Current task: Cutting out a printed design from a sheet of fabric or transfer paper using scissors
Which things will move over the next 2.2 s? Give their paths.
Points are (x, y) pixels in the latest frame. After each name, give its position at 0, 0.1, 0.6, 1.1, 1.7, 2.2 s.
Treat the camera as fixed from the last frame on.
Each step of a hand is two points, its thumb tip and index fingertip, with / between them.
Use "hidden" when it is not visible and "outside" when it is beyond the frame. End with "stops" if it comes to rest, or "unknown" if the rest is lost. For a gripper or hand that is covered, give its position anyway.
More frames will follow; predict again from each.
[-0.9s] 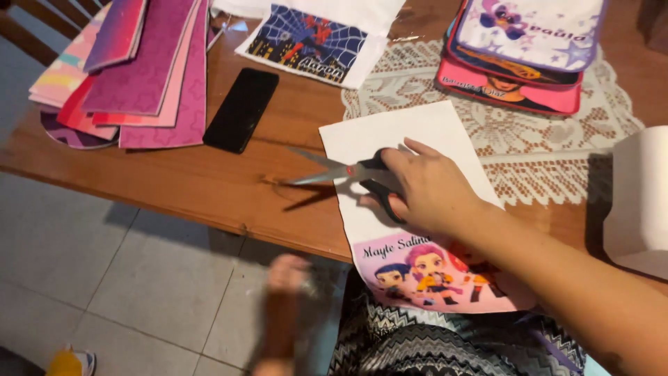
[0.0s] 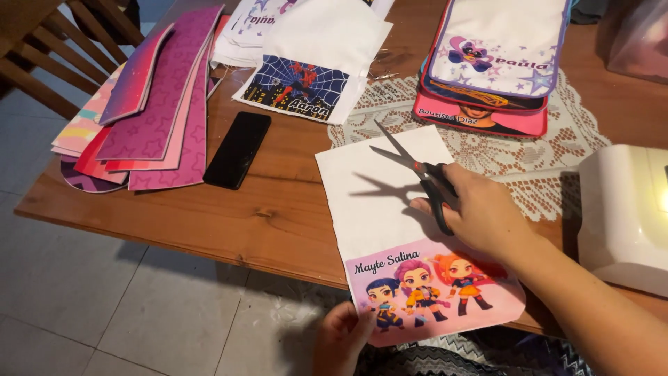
black-handled scissors: (421, 170) (421, 171) (468, 192) (500, 188) (402, 131) (455, 107)
white fabric with pink Mayte Salina cartoon print: (407, 235) (408, 236) (391, 249) (362, 226) (371, 217) (374, 216)
left hand: (372, 314)/(369, 326) (373, 314)/(371, 325) (329, 313)/(332, 309) (261, 199)/(260, 198) (272, 169)/(274, 168) (286, 207)/(291, 197)
right hand: (416, 205)/(439, 186) (416, 205)/(438, 185) (441, 224)/(451, 203) (481, 239)/(510, 226) (448, 150)/(434, 125) (482, 126)/(490, 111)

